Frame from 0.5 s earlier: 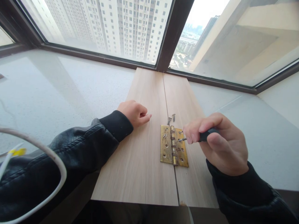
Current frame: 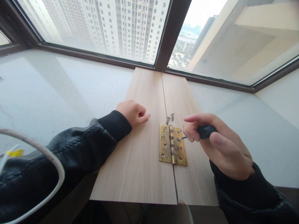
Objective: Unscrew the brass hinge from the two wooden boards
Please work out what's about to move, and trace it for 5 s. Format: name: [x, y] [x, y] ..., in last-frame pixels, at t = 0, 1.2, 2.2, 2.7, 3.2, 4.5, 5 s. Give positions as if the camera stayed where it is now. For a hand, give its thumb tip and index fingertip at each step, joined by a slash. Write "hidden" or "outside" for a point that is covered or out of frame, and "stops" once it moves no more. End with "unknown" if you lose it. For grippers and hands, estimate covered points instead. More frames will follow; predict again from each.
black-handled screwdriver: [200, 133] [203, 140] [208, 131] [198, 135] [200, 132] hidden [209, 135]
right hand: [210, 131]/[188, 121] [205, 144]/[203, 141] [205, 127]/[209, 130] [198, 143]/[198, 140] [198, 136]/[192, 132] unknown

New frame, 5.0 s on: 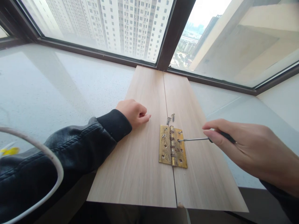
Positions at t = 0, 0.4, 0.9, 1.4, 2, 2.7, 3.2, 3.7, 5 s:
black-handled screwdriver: [211, 138] [208, 136] [213, 136] [212, 136] [212, 134] [213, 138] [196, 148] [220, 136] [210, 135]
right hand: [207, 134]/[204, 130] [203, 137]/[205, 137] [209, 136]/[212, 136] [207, 139]/[210, 134] [206, 136]/[211, 133] [204, 136]/[207, 131] [195, 139]/[202, 150] [216, 130]/[221, 130] [204, 134]/[208, 130]

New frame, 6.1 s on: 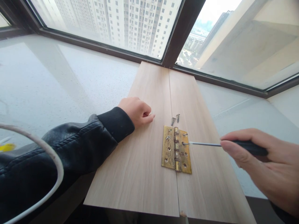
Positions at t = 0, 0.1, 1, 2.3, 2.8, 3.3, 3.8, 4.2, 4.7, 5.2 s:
black-handled screwdriver: [229, 146] [228, 139] [218, 146] [219, 144] [219, 148] [216, 146] [216, 143] [217, 149] stops
right hand: [216, 141]/[219, 140] [222, 143]/[226, 136] [220, 155]/[215, 149] [214, 148]/[216, 143] [220, 154]/[214, 143] [216, 153]/[210, 146] [216, 150]/[207, 134] [219, 152]/[211, 149] [214, 150]/[208, 138] [216, 157]/[223, 148]

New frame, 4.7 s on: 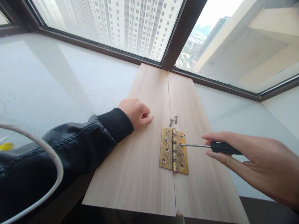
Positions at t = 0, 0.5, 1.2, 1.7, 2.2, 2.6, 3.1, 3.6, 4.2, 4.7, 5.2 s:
black-handled screwdriver: [215, 147] [215, 149] [215, 143] [205, 142] [213, 147] [211, 145] [210, 147] [214, 150] [205, 149] [214, 146] [198, 148]
right hand: [212, 152]/[206, 140] [214, 158]/[220, 150] [223, 139]/[209, 132] [245, 121]/[247, 143] [239, 125]/[243, 146] [199, 151]/[209, 149] [198, 149]/[222, 156] [206, 151]/[214, 155] [208, 158]/[227, 171] [193, 134]/[213, 157] [207, 162]/[225, 173]

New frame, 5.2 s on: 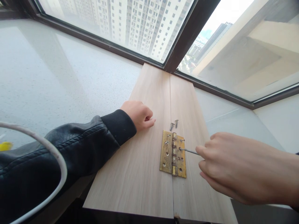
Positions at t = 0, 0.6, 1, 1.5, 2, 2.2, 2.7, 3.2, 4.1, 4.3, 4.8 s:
black-handled screwdriver: [196, 153] [213, 151] [198, 153] [197, 151] [198, 154] [191, 152] [203, 153] [206, 139] [210, 124] [209, 126] [205, 126]
left hand: [153, 120]/[141, 123] [153, 120]/[141, 122] [153, 119]/[140, 122] [154, 120]/[141, 123] [153, 119]/[140, 122] [153, 119]/[140, 122] [153, 120]/[141, 123] [154, 120]/[141, 124] [153, 112]/[148, 99] stops
right hand: [204, 167]/[220, 177] [193, 134]/[213, 157] [204, 167]/[216, 175] [194, 157]/[219, 159] [210, 176]/[206, 171] [206, 165]/[198, 168] [196, 158]/[220, 161] unknown

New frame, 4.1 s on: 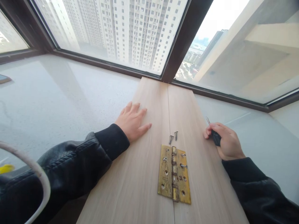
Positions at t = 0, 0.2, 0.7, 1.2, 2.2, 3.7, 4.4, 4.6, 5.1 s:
black-handled screwdriver: [214, 134] [214, 136] [209, 136] [202, 126] [186, 131] [197, 160] [187, 168] [187, 169] [191, 166]
metal screw: [171, 139] [171, 139] [171, 139] [171, 139] [177, 140] [187, 171] hidden hidden hidden
left hand: [150, 123]/[146, 110] [150, 123]/[145, 110] [149, 122]/[144, 111] [150, 119]/[146, 109] [158, 127]/[159, 127] [166, 161]/[171, 168] [167, 168]/[169, 175] [168, 167]/[168, 175] [174, 168]/[173, 174]
right hand: [210, 124]/[204, 126] [208, 124]/[203, 126] [203, 124]/[198, 124] [189, 127]/[189, 131] [178, 135]/[177, 136] [193, 167]/[192, 174] [192, 177]/[190, 190] [190, 180]/[186, 190] [192, 174]/[189, 184]

